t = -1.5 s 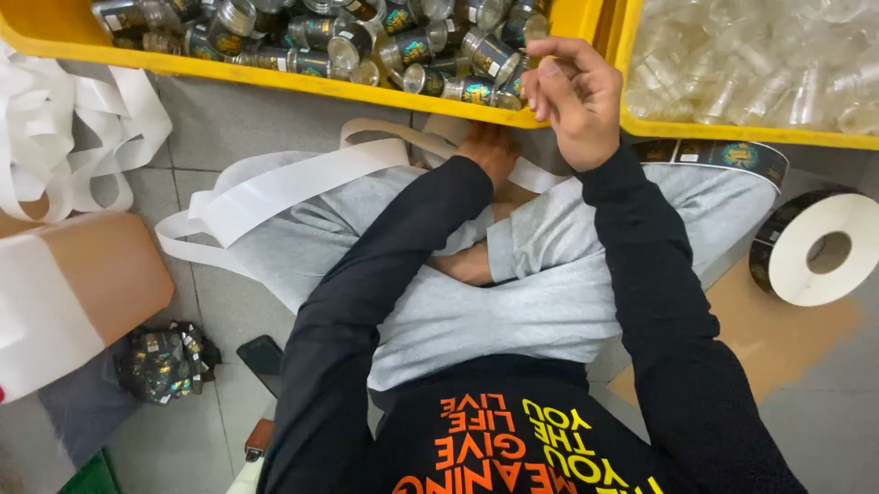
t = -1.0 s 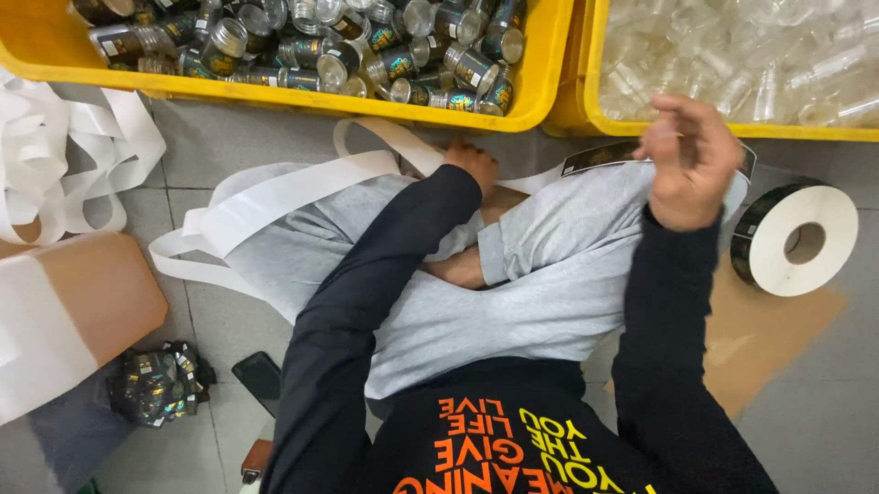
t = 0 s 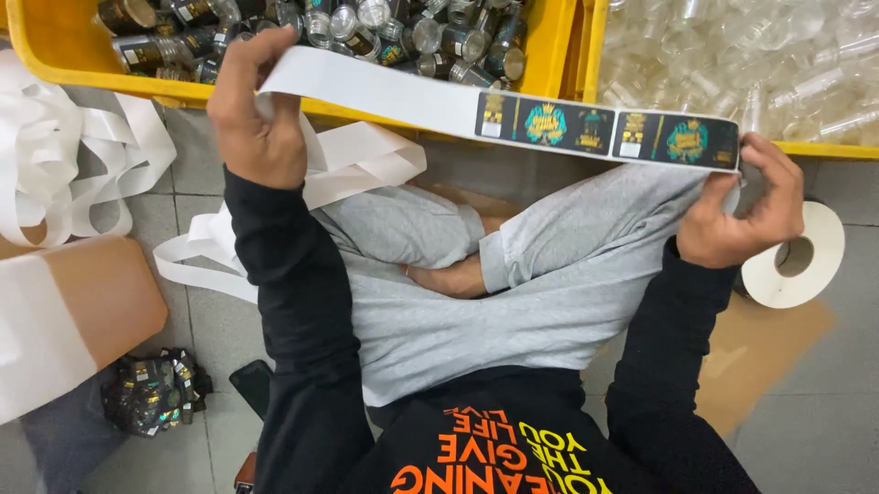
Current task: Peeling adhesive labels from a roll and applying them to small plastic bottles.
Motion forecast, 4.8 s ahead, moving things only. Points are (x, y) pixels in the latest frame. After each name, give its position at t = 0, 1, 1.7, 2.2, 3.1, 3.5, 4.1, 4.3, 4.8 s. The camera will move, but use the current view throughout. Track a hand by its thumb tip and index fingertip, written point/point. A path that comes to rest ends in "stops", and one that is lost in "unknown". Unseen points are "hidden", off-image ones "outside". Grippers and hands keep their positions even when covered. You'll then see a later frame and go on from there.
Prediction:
strip of black labels on white backing: (529, 122) (592, 178) (587, 184) (549, 140) (540, 146) (528, 147) (520, 155) (517, 154) (638, 157)
black adhesive label: (545, 123) (544, 184) (517, 184) (508, 141) (498, 163) (435, 128) (332, 90) (306, 65) (457, 119)
left hand: (299, 75)/(292, 36) (542, 250)/(552, 158) (510, 213)/(524, 159) (506, 186)/(497, 138) (489, 159)/(499, 160) (416, 117)/(420, 111) (258, 78)/(273, 85) (230, 76)/(246, 97) (417, 112)/(423, 109)
right hand: (722, 162)/(743, 151) (679, 193)/(706, 164) (604, 209)/(607, 139) (527, 145)/(530, 142) (505, 168)/(511, 169) (504, 176)/(516, 166) (504, 170)/(515, 159) (505, 171)/(515, 158) (459, 149)/(479, 82)

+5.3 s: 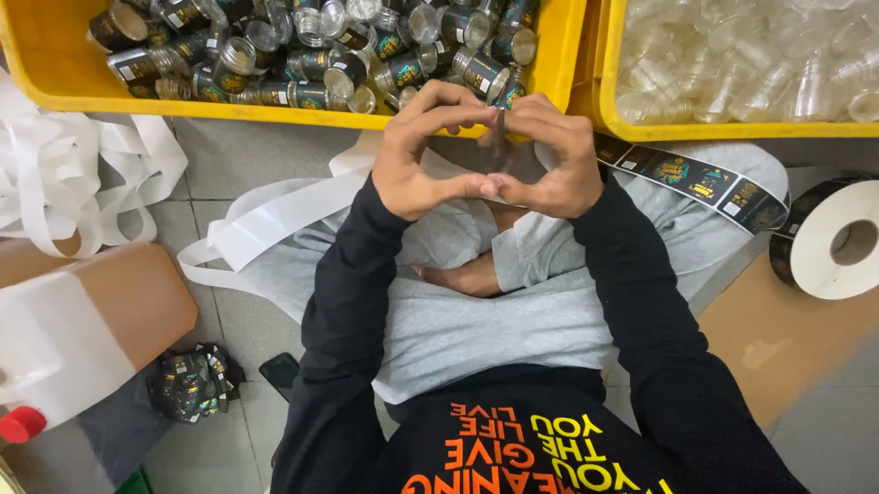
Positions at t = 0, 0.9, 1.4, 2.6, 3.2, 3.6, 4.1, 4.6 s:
black adhesive label: (497, 144) (431, 129) (432, 123) (507, 173) (496, 169) (490, 153) (511, 155) (507, 158)
small clear plastic bottle: hidden hidden (647, 90) (550, 129) (558, 131) (558, 133) (542, 144) (539, 146)
left hand: (495, 189)/(494, 117) (436, 154)/(430, 100) (440, 149)/(434, 93) (504, 212)/(510, 151) (501, 205)/(507, 146) (499, 185)/(492, 119) (510, 181)/(513, 144) (508, 182)/(510, 146)
right hand: (489, 183)/(489, 139) (637, 70)/(655, 29) (623, 106)/(646, 82) (567, 132)/(572, 93) (555, 176)/(561, 92) (549, 177)/(550, 93) (538, 184)/(531, 104) (536, 182)/(528, 107)

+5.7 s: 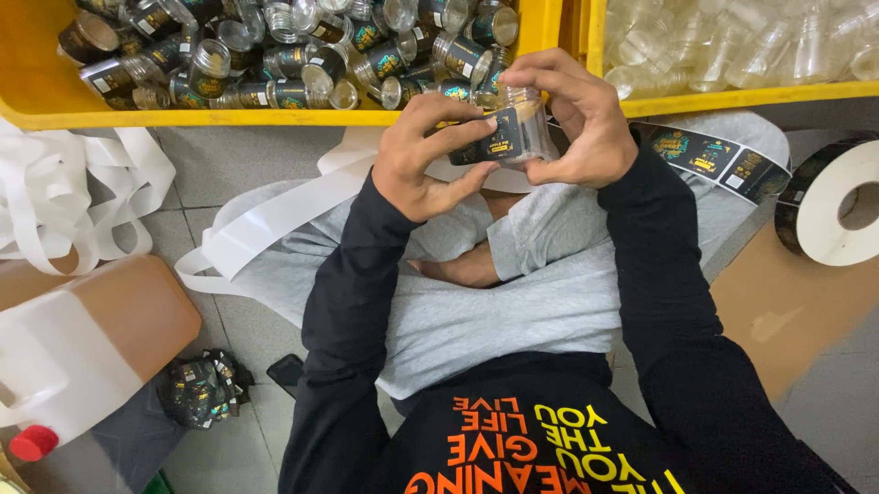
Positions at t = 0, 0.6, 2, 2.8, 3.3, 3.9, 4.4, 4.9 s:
black adhesive label: (492, 140) (489, 144) (474, 148) (470, 138) (472, 135) stops
small clear plastic bottle: (523, 126) (518, 130) (481, 137) (472, 127) (474, 124) stops
left hand: (491, 165)/(491, 128) (496, 173)/(485, 124) (502, 162)/(484, 92) (497, 162)/(475, 78) (495, 160)/(471, 74) (469, 121)/(470, 79) (502, 167)/(471, 78) (499, 147)/(473, 74)
right hand: (526, 167)/(509, 86) (520, 169)/(503, 91) (490, 181)/(484, 106) (479, 157)/(479, 90) (478, 153)/(483, 89) (483, 153)/(485, 95) (474, 146)/(488, 91) (480, 134)/(488, 90)

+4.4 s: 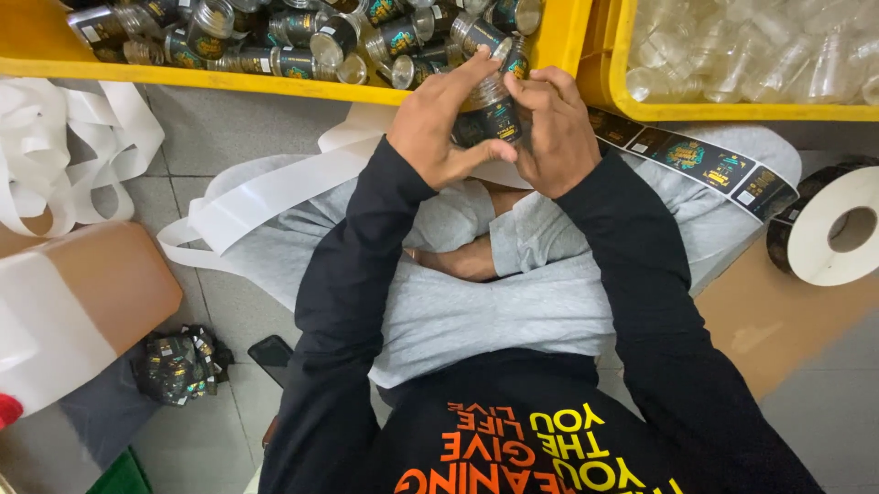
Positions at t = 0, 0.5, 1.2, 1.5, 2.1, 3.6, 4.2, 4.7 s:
black adhesive label: (490, 123) (493, 121) (497, 123) (499, 127) (497, 128) (500, 145) (503, 143) (509, 146)
small clear plastic bottle: (494, 111) (495, 111) (497, 114) (498, 116) (498, 116) (500, 132) (501, 134) (506, 136)
left hand: (517, 157)/(494, 60) (515, 137)/(495, 57) (510, 132)/(493, 63) (503, 114)/(493, 64) (524, 160)/(502, 67) (522, 191)/(510, 87) (521, 182)/(504, 85) (509, 144)/(495, 100)
right hand: (488, 133)/(509, 77) (494, 122)/(510, 76) (490, 135)/(511, 80) (480, 135)/(506, 78) (488, 142)/(524, 74) (483, 179)/(520, 95) (509, 166)/(516, 114) (507, 161)/(510, 132)

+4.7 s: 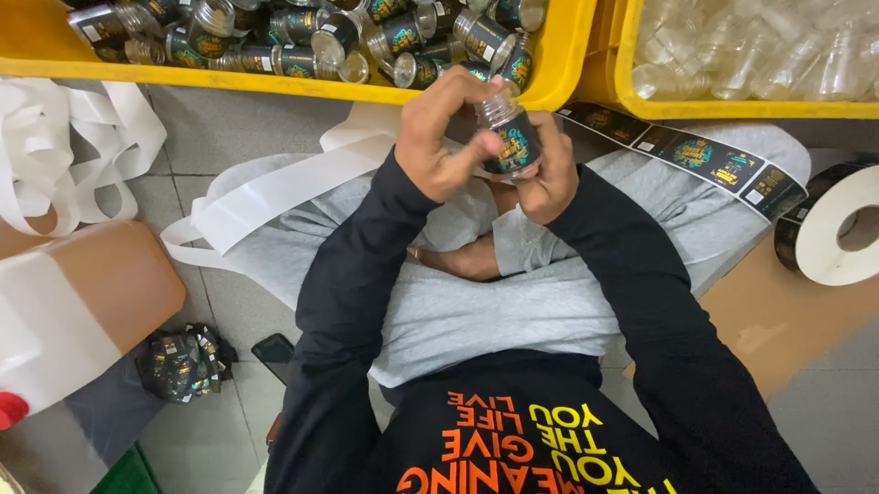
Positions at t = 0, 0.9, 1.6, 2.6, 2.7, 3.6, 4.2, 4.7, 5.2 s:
left hand: (510, 143)/(496, 98) (526, 185)/(501, 90) (527, 179)/(503, 95) (512, 144)/(479, 124) (514, 145)/(477, 125) (495, 116)/(469, 122) (498, 127)/(468, 128) (336, 35)/outside (477, 127)/(494, 103)
right hand: (508, 159)/(511, 130) (494, 174)/(502, 121) (506, 172)/(507, 153) (536, 160)/(498, 170) (535, 152)/(499, 171) (534, 140)/(494, 178) (542, 127)/(509, 183) (589, 150)/(519, 192) (537, 174)/(537, 171)

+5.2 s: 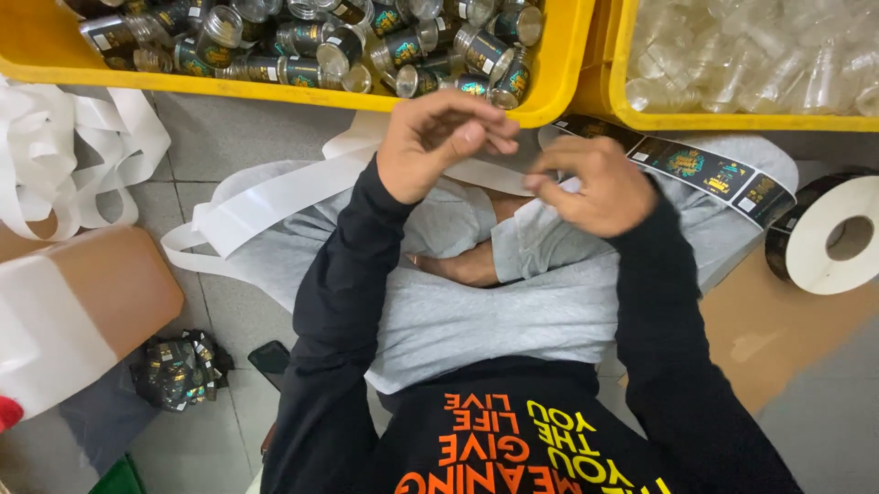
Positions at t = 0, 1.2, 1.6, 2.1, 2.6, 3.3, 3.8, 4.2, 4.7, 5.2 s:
strip of black labels on white backing: (666, 156) (624, 171) (613, 169) (562, 152) (551, 123) (555, 165) (555, 173) (556, 173) (550, 191) (546, 193)
left hand: (480, 137)/(496, 114) (558, 216)/(562, 186) (567, 175)/(575, 135) (481, 136)/(473, 124) (502, 158)/(482, 101) (512, 168)/(506, 152) (514, 179)/(509, 168) (511, 180)/(513, 166) (507, 204)/(514, 202) (512, 211)/(512, 207)
right hand: (537, 184)/(537, 181) (623, 183)/(625, 154) (594, 170)/(576, 171) (586, 158)/(596, 108) (547, 130)/(555, 117) (517, 172)/(531, 157) (524, 180)/(538, 177) (523, 180)/(536, 176) (526, 200)/(536, 199) (523, 207)/(532, 204)

